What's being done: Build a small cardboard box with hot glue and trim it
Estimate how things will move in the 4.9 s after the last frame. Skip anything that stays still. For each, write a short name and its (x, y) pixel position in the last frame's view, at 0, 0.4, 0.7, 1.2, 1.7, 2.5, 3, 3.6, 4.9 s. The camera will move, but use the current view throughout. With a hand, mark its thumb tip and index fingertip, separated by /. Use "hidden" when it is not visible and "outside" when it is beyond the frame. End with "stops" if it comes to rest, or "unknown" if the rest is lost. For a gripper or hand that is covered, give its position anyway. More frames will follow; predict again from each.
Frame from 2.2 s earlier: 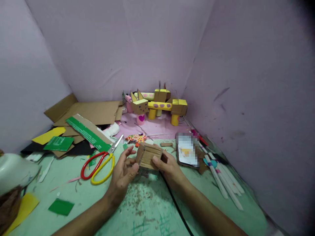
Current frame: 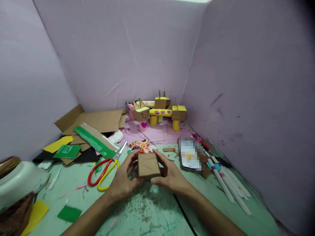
small brown cardboard box: (148, 166) (145, 167) (144, 166) (143, 163) (142, 161) (140, 159) (147, 166) stops
left hand: (145, 178)/(140, 151) (143, 176)/(143, 154) (133, 166)/(140, 150) (141, 175)/(138, 150) (142, 174)/(136, 149) (141, 171)/(132, 148) (148, 179)/(140, 155) (146, 182)/(142, 159) (138, 165)/(139, 154)
right hand: (150, 183)/(149, 149) (149, 184)/(150, 149) (152, 180)/(151, 150) (151, 177)/(150, 153) (164, 159)/(161, 156) (165, 157)/(176, 171) (154, 175)/(155, 158) (151, 184)/(157, 171) (148, 182)/(152, 156)

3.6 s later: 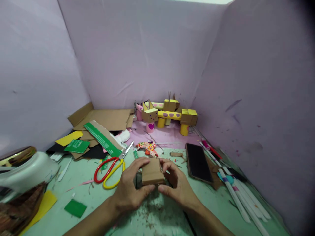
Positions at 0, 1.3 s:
left hand: (152, 185)/(150, 162) (145, 167)/(145, 156)
right hand: (159, 189)/(165, 176) (156, 187)/(160, 159)

